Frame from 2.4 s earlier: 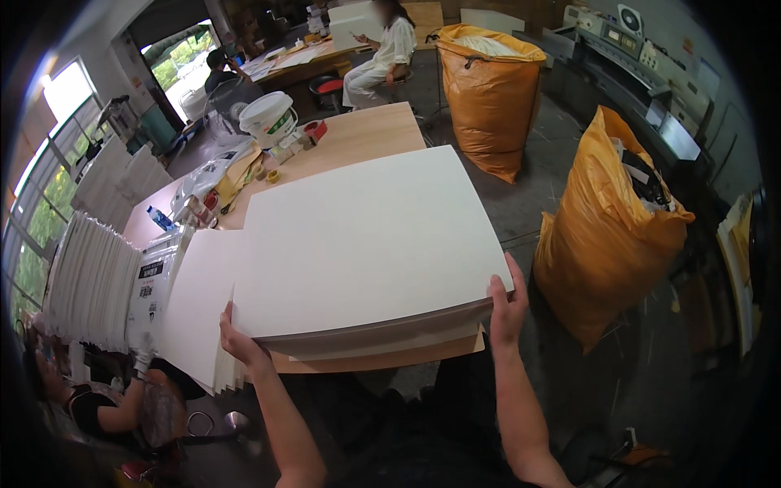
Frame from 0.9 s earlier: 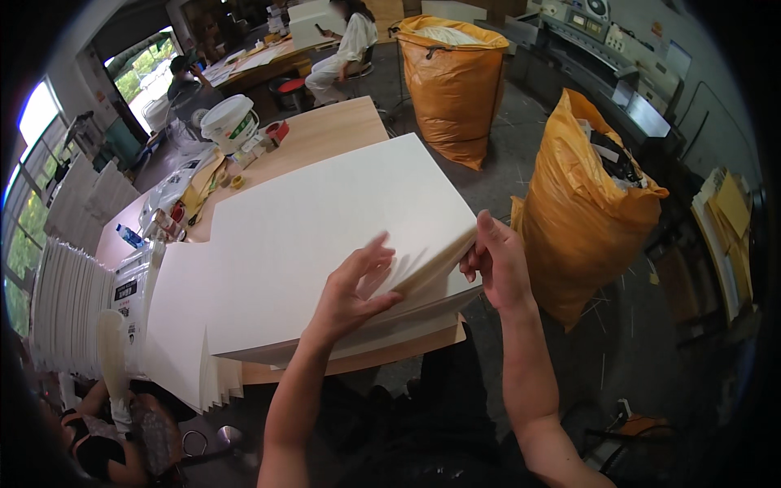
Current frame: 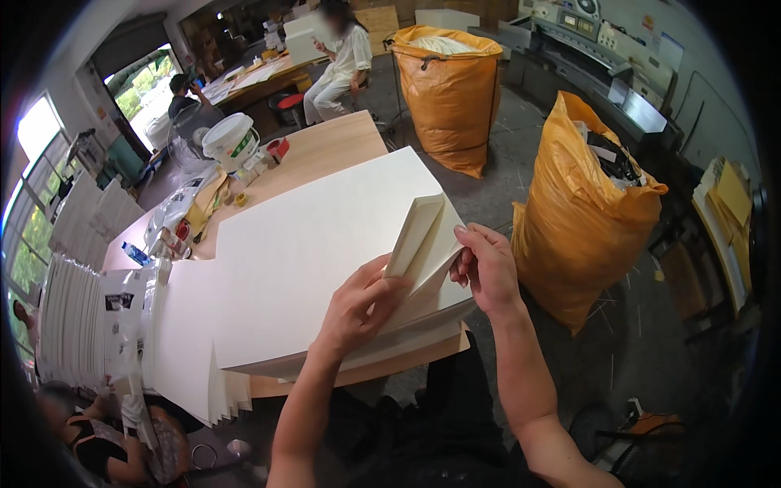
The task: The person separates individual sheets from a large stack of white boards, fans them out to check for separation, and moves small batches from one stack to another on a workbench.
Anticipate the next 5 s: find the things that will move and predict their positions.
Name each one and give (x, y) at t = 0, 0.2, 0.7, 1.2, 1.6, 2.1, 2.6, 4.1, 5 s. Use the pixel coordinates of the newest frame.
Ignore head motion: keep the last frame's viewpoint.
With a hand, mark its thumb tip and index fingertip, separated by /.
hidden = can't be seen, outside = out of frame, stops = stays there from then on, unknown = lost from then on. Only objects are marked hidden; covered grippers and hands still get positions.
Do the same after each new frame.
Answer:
left hand: (405, 307)/(405, 275) (406, 315)/(405, 280) (394, 299)/(406, 274) (402, 312)/(407, 278) (410, 307)/(414, 269) (404, 291)/(412, 258) (405, 292)/(418, 275) (406, 301)/(417, 279) (412, 306)/(417, 275)
right hand: (460, 226)/(469, 256) (463, 226)/(470, 258) (459, 227)/(470, 258) (439, 303)/(450, 288) (421, 321)/(422, 299) (468, 262)/(487, 275) (456, 237)/(467, 262) (460, 231)/(470, 262) (471, 268)/(478, 283)

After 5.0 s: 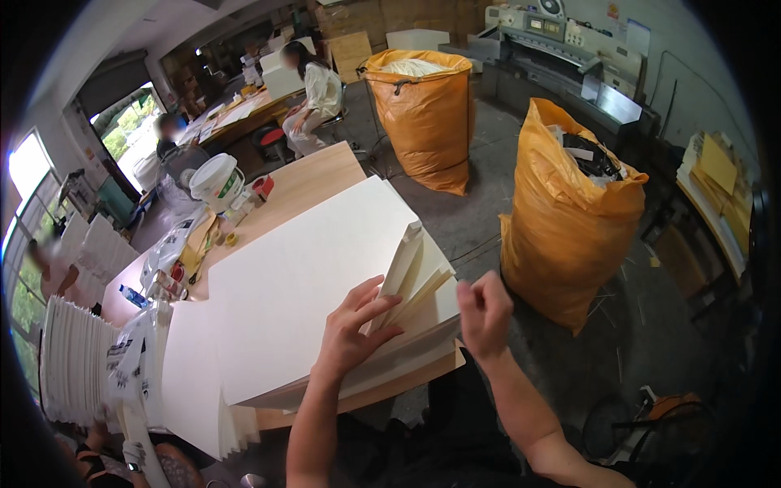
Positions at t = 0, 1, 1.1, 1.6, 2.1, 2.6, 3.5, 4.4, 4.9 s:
left hand: (400, 330)/(401, 300) (398, 316)/(420, 295) (396, 316)/(419, 302) (412, 336)/(415, 301) (397, 317)/(414, 296) (406, 334)/(412, 301) (401, 329)/(412, 302) (407, 330)/(415, 305) (416, 328)/(425, 287)
right hand: (451, 288)/(461, 301) (451, 283)/(471, 296) (438, 279)/(455, 293) (443, 267)/(455, 291) (443, 275)/(453, 297) (443, 267)/(452, 291) (446, 267)/(453, 292) (444, 314)/(451, 305) (433, 341)/(423, 319)

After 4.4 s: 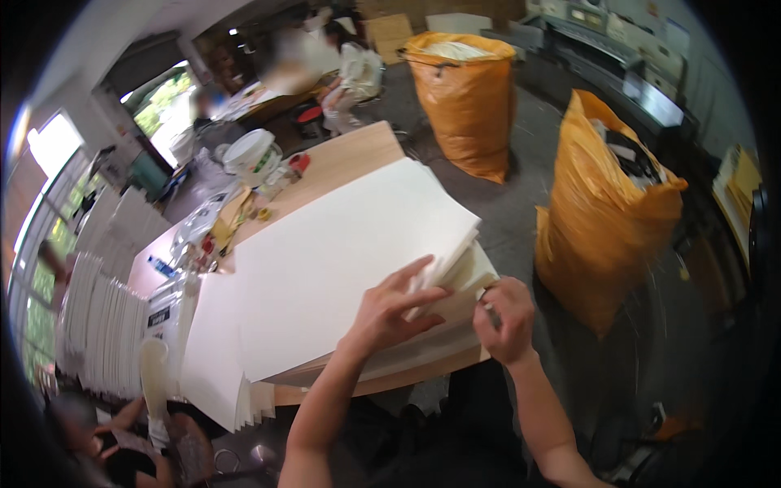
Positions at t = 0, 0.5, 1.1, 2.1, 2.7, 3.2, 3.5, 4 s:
left hand: (437, 319)/(448, 294) (446, 317)/(460, 276) (444, 304)/(468, 271) (442, 314)/(453, 290) (439, 316)/(457, 288) (434, 312)/(456, 293) (438, 319)/(457, 291) (435, 319)/(455, 293)
right hand: (476, 306)/(484, 298) (462, 332)/(454, 309) (499, 284)/(513, 299) (486, 264)/(489, 290) stops

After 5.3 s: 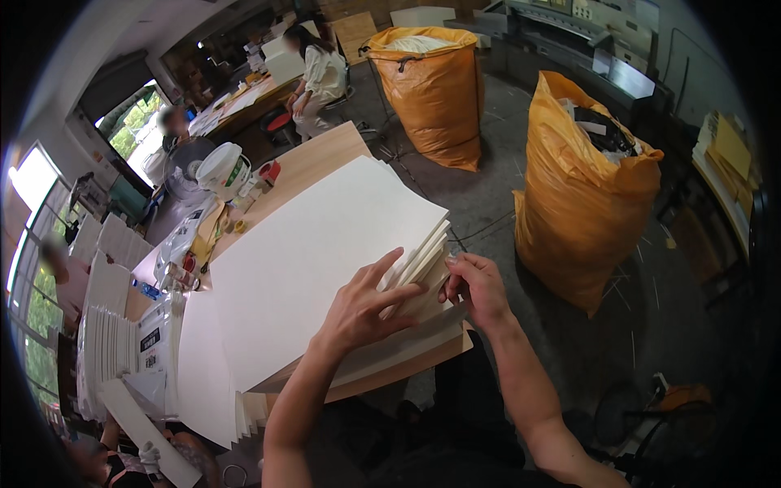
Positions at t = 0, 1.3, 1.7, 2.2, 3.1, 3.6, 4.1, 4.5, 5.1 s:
batch of white board sheets: (321, 264) (296, 278) (330, 296) (289, 325) (178, 390) (168, 380) (169, 391) (160, 359) (210, 361)
left hand: (407, 318)/(422, 290) (309, 360)/(304, 357) (280, 394)/(265, 390) (277, 406)/(277, 384) (228, 471)/(219, 462) (226, 475)/(215, 463) (218, 474)/(210, 462) (197, 436)/(193, 425) (229, 424)/(229, 416)
right hand: (451, 258)/(454, 281) (424, 338)/(432, 309) (437, 346)/(442, 311) (454, 318)/(445, 277) (204, 395)/(202, 376) (196, 398)/(194, 379) (185, 394)/(181, 374) (174, 359)/(175, 336) (240, 354)/(252, 351)

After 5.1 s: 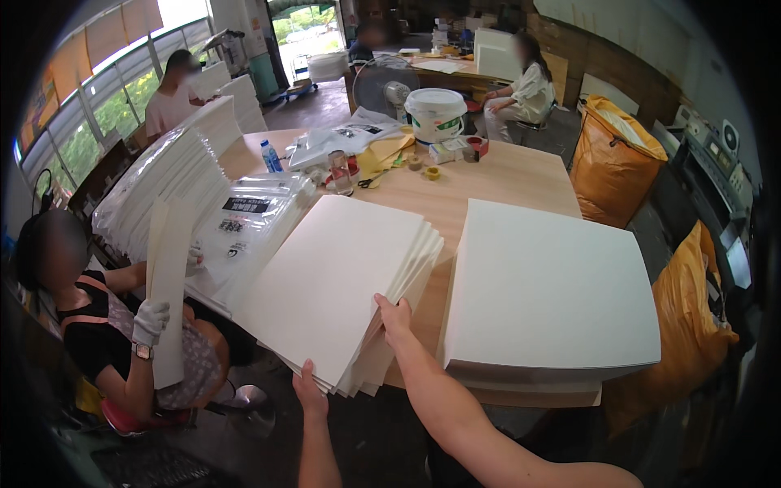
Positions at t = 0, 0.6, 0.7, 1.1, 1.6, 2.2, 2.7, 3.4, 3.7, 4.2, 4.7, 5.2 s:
left hand: (308, 361)/(307, 349) (297, 370)/(288, 364) (343, 363)/(337, 348) (424, 334)/(418, 313) (422, 337)/(419, 312) (414, 339)/(416, 314) (403, 321)/(412, 302) (493, 334)/(491, 305) (610, 349)/(620, 342) (622, 356)/(628, 333) (616, 350)/(628, 321) (615, 364)/(629, 336)
right hand: (378, 295)/(386, 299) (583, 431)/(576, 436) (574, 445)/(569, 450) (558, 436)/(553, 441) (547, 446)/(544, 451) (654, 364)/(650, 347) (657, 347)/(646, 334) (652, 350)/(642, 348) (645, 354)/(644, 370) (663, 322)/(658, 344) (673, 319)/(667, 341) (668, 318)/(663, 338)

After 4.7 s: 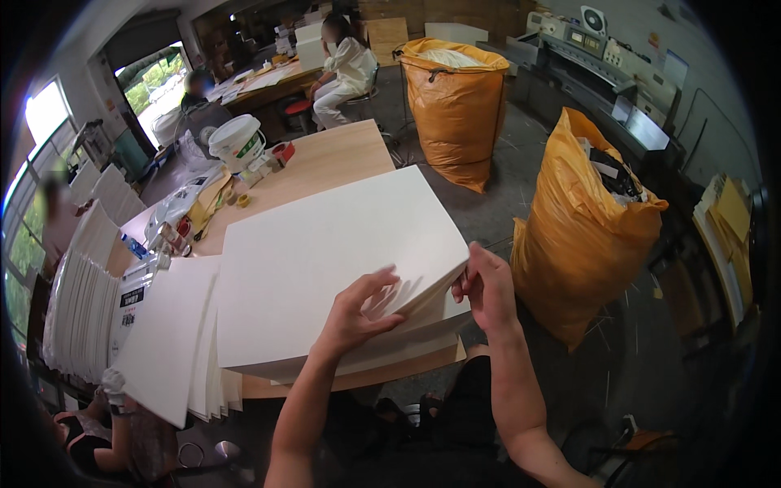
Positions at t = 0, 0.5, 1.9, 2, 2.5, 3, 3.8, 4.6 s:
left hand: (397, 312)/(397, 275) (406, 327)/(404, 292) (405, 326)/(398, 284) (402, 323)/(398, 284) (403, 322)/(408, 286) (406, 322)/(411, 291) (403, 323)/(410, 290) (409, 311)/(419, 275)
right hand: (470, 247)/(474, 277) (463, 248)/(467, 275) (457, 249)/(456, 273) (459, 248)/(457, 274) (458, 247)/(459, 274) (456, 248)/(461, 275) (465, 250)/(468, 279) (453, 309)/(455, 300)

